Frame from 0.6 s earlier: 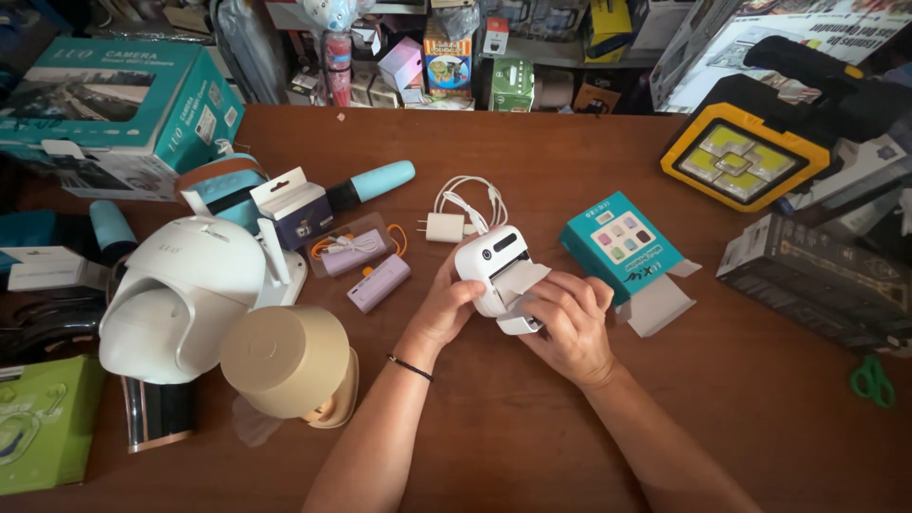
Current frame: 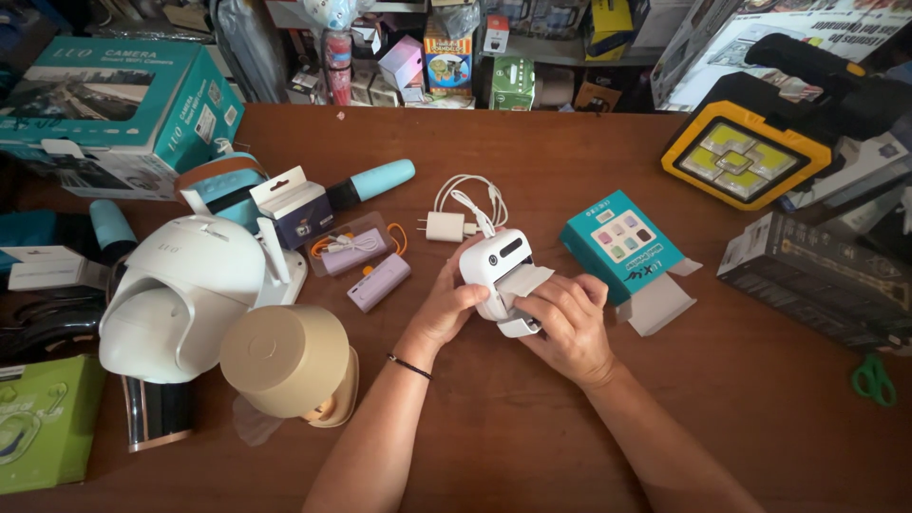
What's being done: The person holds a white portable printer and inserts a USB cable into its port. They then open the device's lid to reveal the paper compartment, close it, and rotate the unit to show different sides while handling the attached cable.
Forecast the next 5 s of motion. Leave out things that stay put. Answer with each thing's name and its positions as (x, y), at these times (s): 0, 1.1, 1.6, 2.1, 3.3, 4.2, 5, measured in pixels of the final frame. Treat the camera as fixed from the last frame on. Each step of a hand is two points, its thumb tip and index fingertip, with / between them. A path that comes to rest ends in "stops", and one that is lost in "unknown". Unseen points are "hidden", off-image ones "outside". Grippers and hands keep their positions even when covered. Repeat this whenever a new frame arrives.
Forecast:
white portable printer: (503, 278) (515, 311) (513, 305) (518, 265) (518, 281) (519, 301) (519, 301)
short white USB cable: (483, 224) (528, 245) (527, 244) (513, 207) (510, 243) stops
left hand: (492, 289)/(491, 227) (494, 288)/(519, 277) (495, 268)/(519, 281) (490, 249)/(506, 243) (495, 281)/(479, 229) (507, 324)/(493, 227) (515, 329)/(481, 224)
right hand: (505, 323)/(515, 299) (523, 308)/(545, 268) (538, 293)/(545, 267) (520, 338)/(556, 233) (569, 273)/(557, 238) (557, 319)/(554, 236) (547, 345)/(568, 232)

